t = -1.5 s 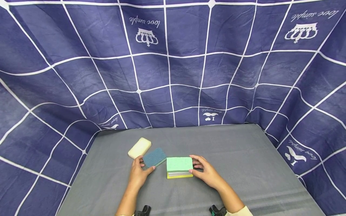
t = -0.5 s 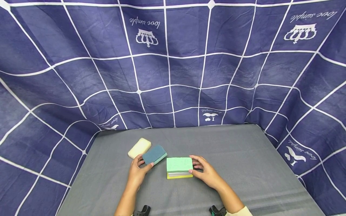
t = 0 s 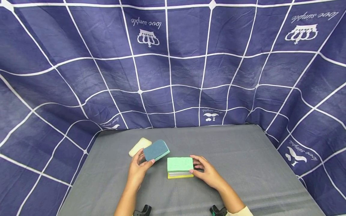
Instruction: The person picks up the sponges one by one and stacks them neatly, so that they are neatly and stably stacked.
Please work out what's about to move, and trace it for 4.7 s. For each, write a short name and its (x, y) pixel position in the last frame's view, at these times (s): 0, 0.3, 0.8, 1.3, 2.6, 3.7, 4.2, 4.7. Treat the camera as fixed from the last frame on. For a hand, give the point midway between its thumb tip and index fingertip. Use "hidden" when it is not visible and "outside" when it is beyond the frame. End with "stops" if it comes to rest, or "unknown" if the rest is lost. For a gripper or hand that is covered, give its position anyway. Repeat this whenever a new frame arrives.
green sponge with dark teal scouring top: (156, 151) (163, 153) (175, 158) (180, 161) stops
left hand: (146, 156) (152, 156) (164, 160) (170, 163) (170, 162) (170, 162) (169, 161) (158, 154)

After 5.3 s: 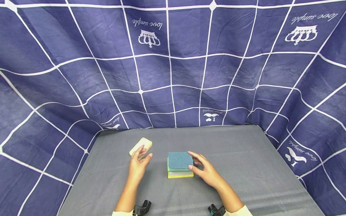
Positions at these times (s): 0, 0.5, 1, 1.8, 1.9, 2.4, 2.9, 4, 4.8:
pale yellow sponge: (141, 148) (141, 148) (141, 148) (141, 149) (141, 148) (141, 149) (142, 149) (150, 142) (166, 147)
left hand: (144, 151) (135, 153) (131, 156) (131, 156) (131, 157) (131, 157) (131, 157) (139, 150) (152, 153)

